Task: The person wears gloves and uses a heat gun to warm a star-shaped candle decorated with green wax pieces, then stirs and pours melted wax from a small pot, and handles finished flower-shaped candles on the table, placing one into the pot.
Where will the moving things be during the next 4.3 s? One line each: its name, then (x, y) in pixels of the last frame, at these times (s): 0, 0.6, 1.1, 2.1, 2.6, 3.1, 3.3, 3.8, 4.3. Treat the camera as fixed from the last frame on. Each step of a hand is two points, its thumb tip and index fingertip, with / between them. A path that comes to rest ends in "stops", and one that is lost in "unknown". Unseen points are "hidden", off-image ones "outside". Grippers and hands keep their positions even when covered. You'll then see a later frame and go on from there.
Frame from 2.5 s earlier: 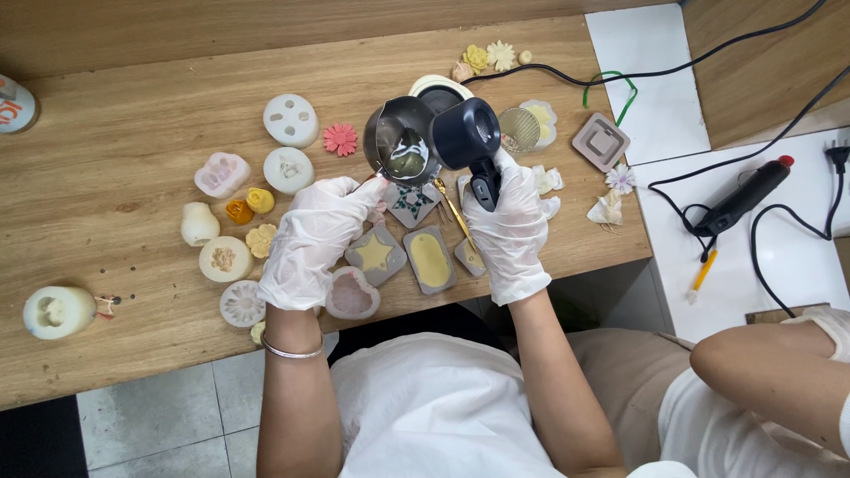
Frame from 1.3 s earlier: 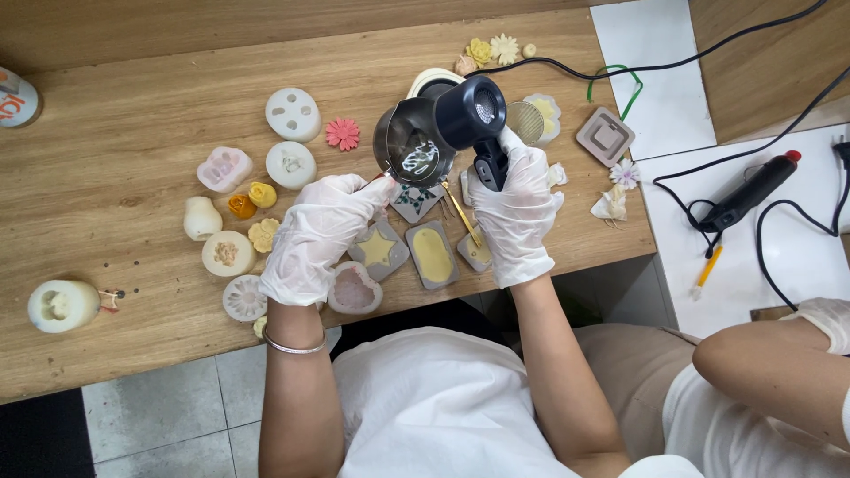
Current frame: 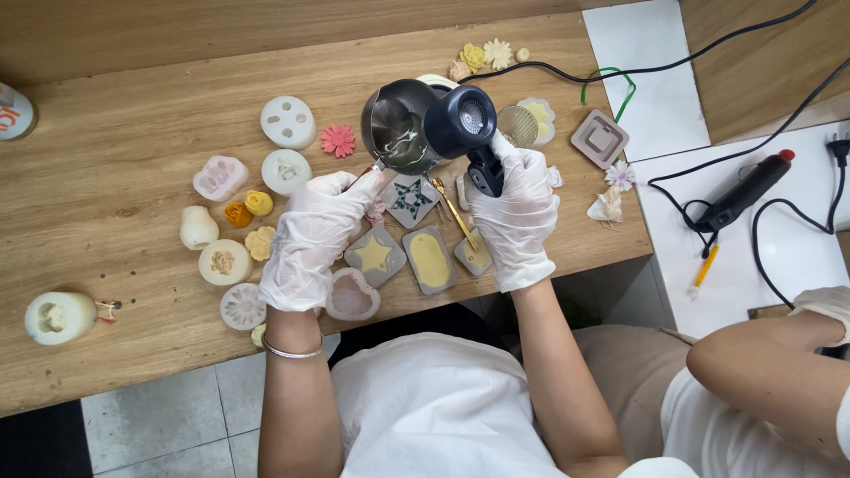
small steel pot with wooden handle: (402, 127) (404, 106) (405, 96) (400, 90) (398, 92) (396, 92) (397, 95) (409, 151) (412, 162)
dark blue cordless heat gun: (466, 131) (472, 118) (477, 103) (466, 95) (463, 98) (459, 98) (458, 98) (451, 134) (459, 155)
left hand: (382, 176)/(384, 207) (382, 162)/(382, 195) (386, 155)/(390, 193) (383, 152)/(392, 191) (382, 154)/(391, 193) (380, 154)/(388, 194) (381, 155)/(389, 195) (386, 192)/(393, 228) (390, 208)/(394, 248)
right hand: (473, 174)/(489, 129) (476, 162)/(498, 115) (477, 151)/(505, 101) (475, 142)/(497, 86) (477, 142)/(494, 88) (472, 145)/(490, 89) (470, 144)/(487, 91) (468, 168)/(478, 125) (469, 188)/(483, 151)

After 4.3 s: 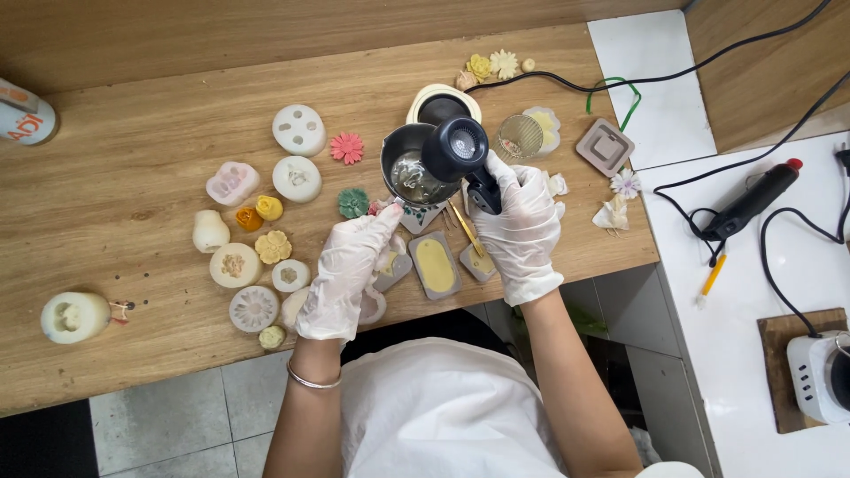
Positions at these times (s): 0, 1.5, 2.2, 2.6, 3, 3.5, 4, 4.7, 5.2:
small steel pot with wooden handle: (417, 165) (418, 168) (417, 166) (416, 164) (418, 165) (416, 166) (422, 171) (430, 180) (428, 178)
right hand: (473, 191)/(487, 154) (479, 201)/(483, 160) (477, 206)/(485, 165) (479, 207)/(490, 166) (480, 202)/(491, 164) (481, 207)/(490, 163) (480, 193)/(494, 150) stops

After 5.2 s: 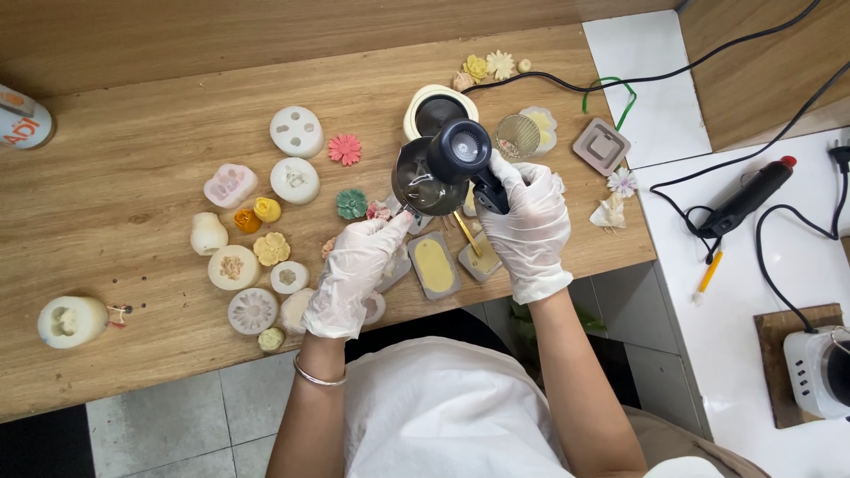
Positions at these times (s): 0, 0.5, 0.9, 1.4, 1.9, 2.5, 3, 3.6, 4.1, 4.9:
dark blue cordless heat gun: (467, 159) (465, 169) (465, 168) (471, 172) (475, 168) (479, 169) (467, 176) (472, 179) (523, 185) (592, 254)
left hand: (406, 217)/(408, 246) (406, 217)/(407, 246) (404, 216)/(409, 240) (405, 217)/(407, 241) (407, 216)/(408, 251) (403, 217)/(411, 238) (406, 218)/(414, 236) (404, 221)/(411, 250) (407, 224)/(411, 255) (403, 238)/(405, 272)
right hand: (481, 195)/(490, 152) (479, 206)/(487, 161) (476, 204)/(488, 161) (481, 209)/(495, 165) (485, 204)/(498, 158) (490, 208)/(503, 162) (479, 210)/(494, 167) (482, 215)/(498, 173) (522, 224)/(543, 187) (573, 279)/(594, 268)

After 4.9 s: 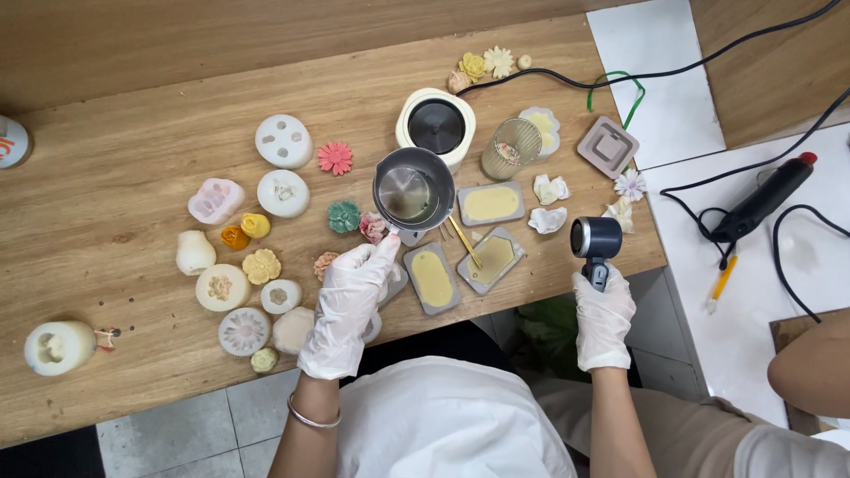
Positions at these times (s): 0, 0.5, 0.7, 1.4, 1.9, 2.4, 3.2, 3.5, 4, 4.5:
small steel pot with wooden handle: (413, 190) (404, 189) (397, 189) (387, 187) (386, 189) (386, 188) (383, 188) (371, 195) stops
dark blue cordless heat gun: (596, 248) (599, 263) (601, 266) (595, 269) (588, 266) (588, 267) (584, 259) (599, 240) (587, 222) (587, 222)
left hand: (393, 241)/(396, 275) (385, 243)/(388, 273) (383, 240)/(385, 274) (371, 240)/(376, 272) (370, 242)/(375, 274) (369, 242)/(375, 273) (368, 239)/(372, 271) (363, 246)/(368, 274) (368, 247)/(370, 270) (374, 256)/(371, 247)
right hand: (576, 275)/(598, 263) (578, 287)/(589, 284) (578, 289)/(588, 285) (578, 283)/(580, 273) (574, 281)/(566, 262) (572, 283)/(563, 262) (569, 273)/(568, 263) (574, 258)/(587, 260) (550, 245)/(575, 229) (533, 250)/(545, 227)

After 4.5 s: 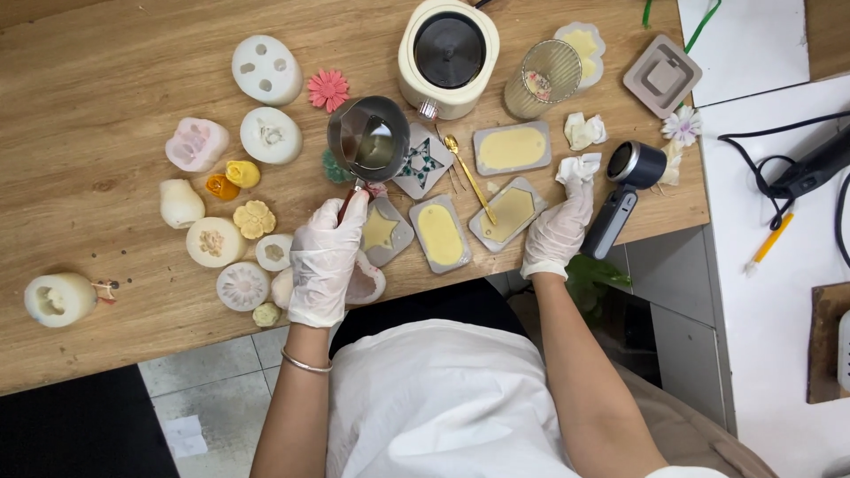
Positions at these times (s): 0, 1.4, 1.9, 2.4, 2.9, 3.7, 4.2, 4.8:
small steel pot with wooden handle: (368, 139) (381, 130) (382, 131) (382, 131) (384, 131) (388, 131) (390, 132) (402, 134)
left hand: (365, 214)/(362, 202) (378, 195)/(363, 200) (381, 195)/(364, 201) (379, 194)/(363, 201) (380, 194)/(364, 200) (383, 195)/(371, 198) (387, 194)/(370, 196) (391, 199)/(376, 195)
right hand: (555, 200)/(573, 175) (535, 202)/(563, 180) stops

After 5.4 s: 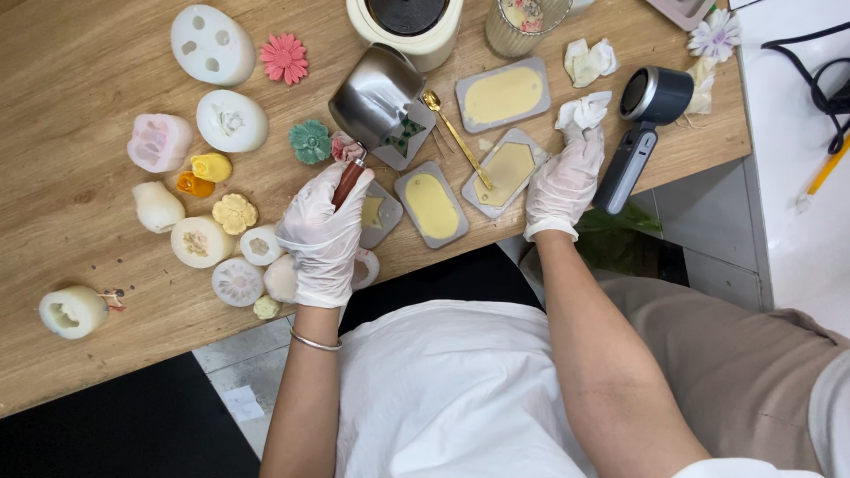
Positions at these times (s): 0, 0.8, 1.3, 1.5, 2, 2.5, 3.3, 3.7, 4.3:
small steel pot with wooden handle: (377, 96) (366, 96) (339, 88) (323, 86) (336, 87) (331, 86) (355, 88) stops
thin gold spoon: (457, 139) (457, 139) (444, 115) (443, 109) (433, 111) (409, 100) (394, 117) (395, 114) (411, 122)
left hand: (368, 177)/(346, 162) (358, 178)/(339, 164) (346, 178)/(332, 170) (336, 177)/(328, 169) (339, 169)/(329, 166) (333, 175)/(331, 173) (350, 171)/(335, 165) (353, 171)/(335, 160) (360, 163)/(345, 151)
right hand: (542, 148)/(569, 121) (570, 152)/(568, 135) (460, 143)/(483, 141) (461, 143)/(473, 138) (450, 144)/(462, 135) (436, 124)/(440, 99) (407, 132)/(399, 108) (414, 132)/(403, 108) (434, 138)/(425, 118)

